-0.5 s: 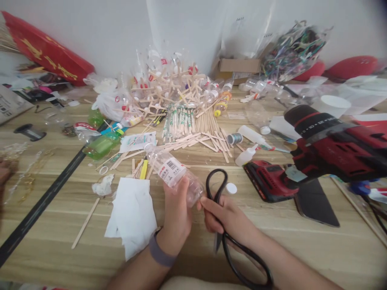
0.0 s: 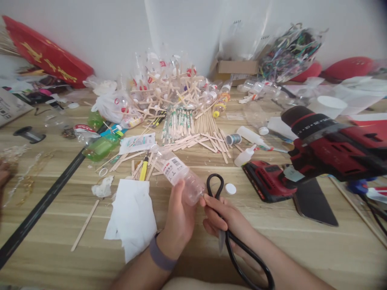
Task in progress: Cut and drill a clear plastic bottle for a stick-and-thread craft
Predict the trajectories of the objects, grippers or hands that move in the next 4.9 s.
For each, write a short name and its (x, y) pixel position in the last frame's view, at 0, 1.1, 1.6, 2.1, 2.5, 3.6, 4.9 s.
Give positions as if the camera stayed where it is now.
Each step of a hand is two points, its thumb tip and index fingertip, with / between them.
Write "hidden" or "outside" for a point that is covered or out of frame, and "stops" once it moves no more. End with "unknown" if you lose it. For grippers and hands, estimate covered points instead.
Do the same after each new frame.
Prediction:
large black scissors: (227, 228) (220, 224) (207, 215) (207, 217) (223, 231) (204, 212) (215, 209)
right hand: (203, 193)/(200, 207) (198, 187)/(190, 207) (203, 199)/(199, 204) (201, 203)/(205, 205) (202, 188)/(199, 206) (210, 194)/(201, 195) (196, 206)/(195, 219)

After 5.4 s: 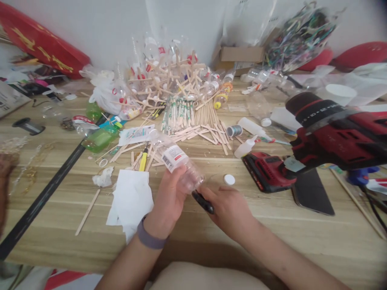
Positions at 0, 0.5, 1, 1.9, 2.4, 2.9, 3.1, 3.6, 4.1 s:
large black scissors: (206, 203) (203, 203) (215, 214) (227, 217) (225, 221) (219, 223) (216, 223) (235, 215) (214, 208)
left hand: (188, 162)/(185, 163) (186, 162)/(183, 168) (184, 159)/(188, 165) (182, 158)/(195, 169) (180, 159)/(194, 161) (182, 161)/(192, 167) (186, 161)/(194, 171) (185, 163)/(202, 166) (194, 165)/(194, 167)
right hand: (202, 196)/(197, 200) (193, 200)/(192, 205) (190, 196)/(193, 210) (200, 194)/(199, 210) (200, 189)/(198, 207) unknown

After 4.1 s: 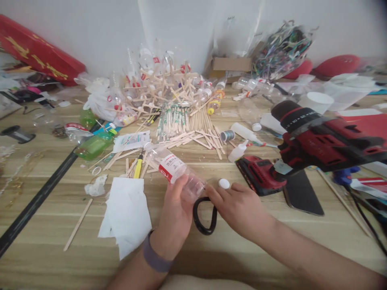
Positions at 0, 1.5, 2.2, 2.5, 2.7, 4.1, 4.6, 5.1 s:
clear plastic bottle with red and white label: (175, 170) (174, 172) (178, 173) (177, 167) (180, 170) (176, 158) (175, 158) (171, 163)
large black scissors: (209, 213) (229, 211) (227, 220) (222, 220) (223, 218) (217, 232) (219, 232) (219, 216)
left hand: (188, 171)/(188, 172) (169, 165)/(179, 165) (175, 170)/(186, 166) (178, 164)/(187, 167) (182, 170)/(190, 168) (187, 166)/(195, 172) (186, 168)/(194, 172) (183, 170)/(186, 170)
right hand: (220, 193)/(207, 193) (205, 192)/(203, 202) (199, 189)/(203, 210) (196, 192)/(194, 205) (198, 189)/(207, 220) (196, 193)/(190, 210) (198, 193)/(194, 212) (193, 199)/(194, 212)

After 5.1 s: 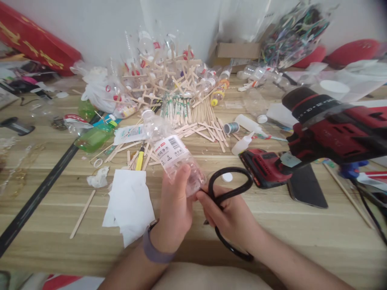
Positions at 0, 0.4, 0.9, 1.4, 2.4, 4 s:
clear plastic bottle with red and white label: (174, 155) (174, 160) (172, 153) (173, 162) (164, 160) (171, 169)
large black scissors: (224, 208) (207, 207) (229, 206) (204, 201) (196, 204) (217, 151)
left hand: (187, 163)/(189, 163) (182, 165)/(187, 165) (185, 163)/(193, 159) (181, 161)/(194, 164) (168, 156)/(186, 162) (164, 171)/(177, 165)
right hand: (197, 192)/(198, 204) (212, 187)/(202, 186) (202, 183)/(197, 195) (217, 180)/(208, 179) (205, 184)/(197, 185) unknown

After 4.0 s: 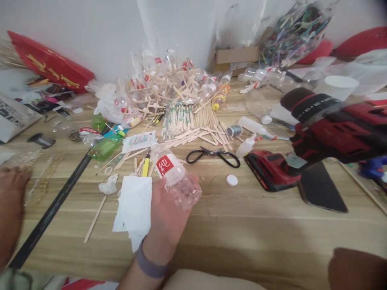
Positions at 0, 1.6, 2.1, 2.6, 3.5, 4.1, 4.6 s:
clear plastic bottle with red and white label: (174, 175) (190, 166) (185, 152) (178, 151) (180, 154) (179, 155) (177, 152)
red and black cordless drill: (318, 141) (333, 142) (306, 181) (277, 222) hidden hidden (275, 229)
left hand: (168, 177)/(180, 170) (184, 165)/(196, 162) (179, 143)/(186, 142) (168, 139)/(177, 141) (175, 142)/(180, 143) stops

